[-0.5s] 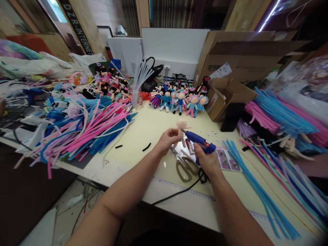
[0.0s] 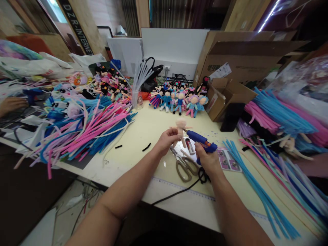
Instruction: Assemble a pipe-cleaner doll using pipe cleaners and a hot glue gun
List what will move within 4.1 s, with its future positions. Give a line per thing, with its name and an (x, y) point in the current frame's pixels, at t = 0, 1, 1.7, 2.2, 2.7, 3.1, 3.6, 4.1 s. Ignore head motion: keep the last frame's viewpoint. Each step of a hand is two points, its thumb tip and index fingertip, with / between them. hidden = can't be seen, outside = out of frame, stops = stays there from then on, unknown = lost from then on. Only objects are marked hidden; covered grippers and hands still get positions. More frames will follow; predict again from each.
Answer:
blue hot glue gun: (200, 140) (200, 140) (199, 140) (199, 140) (199, 140) (199, 140) (208, 136) (222, 141)
right hand: (195, 142)/(196, 152) (195, 142)/(194, 149) (194, 142)/(195, 151) (195, 142)/(195, 151) (195, 143)/(194, 151) (195, 142)/(194, 150) (204, 139)/(201, 143) (216, 144)/(216, 149)

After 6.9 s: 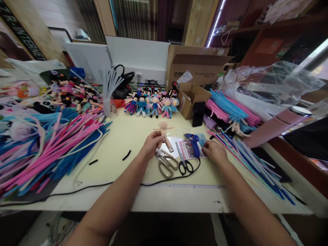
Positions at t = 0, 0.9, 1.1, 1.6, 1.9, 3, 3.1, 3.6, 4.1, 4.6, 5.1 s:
small bunch of light blue pipe cleaners: (204, 142) (204, 142) (204, 142) (204, 142) (207, 145) (218, 157) (217, 156) (236, 156) (236, 164) stops
single light blue pipe cleaner: hidden (221, 142) (227, 141) (205, 145) (194, 144) hidden hidden hidden hidden hidden hidden
right hand: (204, 147)/(205, 148) (214, 141)/(212, 138) (217, 136)/(217, 135) (198, 143)/(196, 143) (190, 143)/(185, 142) (211, 157)/(215, 147) (214, 158)/(215, 149) (230, 156)/(227, 150) (253, 151)/(251, 151) (250, 152)/(250, 151) unknown

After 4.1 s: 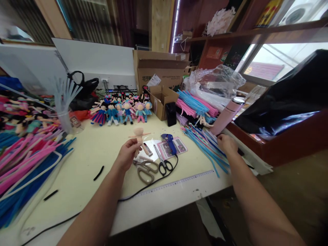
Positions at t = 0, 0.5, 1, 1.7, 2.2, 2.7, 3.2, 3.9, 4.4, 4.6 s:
pale lavender pipe cleaner: hidden hidden hidden (189, 141) (150, 135) (148, 140) (148, 140) (147, 143) stops

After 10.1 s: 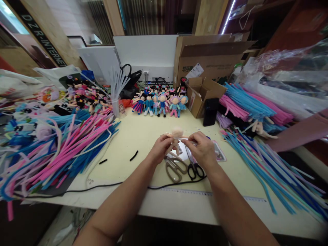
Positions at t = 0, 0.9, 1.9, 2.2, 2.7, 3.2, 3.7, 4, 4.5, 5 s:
beige pipe-cleaner doll body: (176, 139) (178, 140) (176, 139) (176, 138) (175, 137) (176, 140) (179, 145) (179, 148) (176, 151) (176, 152)
pale lavender pipe cleaner: (182, 139) (183, 140) (181, 139) (181, 138) (180, 137) (172, 138) (169, 140) (167, 141) (161, 149) (152, 147)
left hand: (175, 138)/(173, 139) (176, 138)/(175, 140) (175, 137)/(173, 139) (174, 137)/(172, 138) (173, 136)/(172, 137) (173, 138)/(176, 137) (175, 143)/(178, 141) (175, 147)/(175, 147) (172, 154)/(172, 152) (172, 156)/(168, 148)
right hand: (183, 139)/(189, 144) (183, 139)/(189, 145) (184, 138)/(186, 141) (184, 138)/(183, 139) (183, 138)/(181, 137) (184, 139)/(184, 139) (183, 144)/(184, 145) (184, 145)/(185, 143) (178, 157)/(176, 149) (175, 157)/(174, 150)

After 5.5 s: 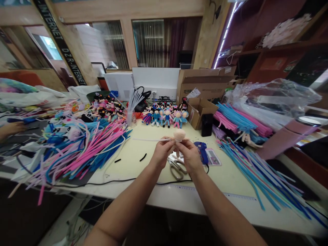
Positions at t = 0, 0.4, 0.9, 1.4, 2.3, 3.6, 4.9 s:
pale lavender pipe cleaner: (156, 140) (161, 135) (167, 137) (166, 136) (171, 136) (171, 136) (177, 138)
right hand: (177, 143)/(177, 141) (179, 140)/(179, 137) (179, 141)/(182, 141) (181, 140)/(183, 141) (182, 139)/(184, 140) (181, 141)/(183, 141) (181, 142)/(180, 139)

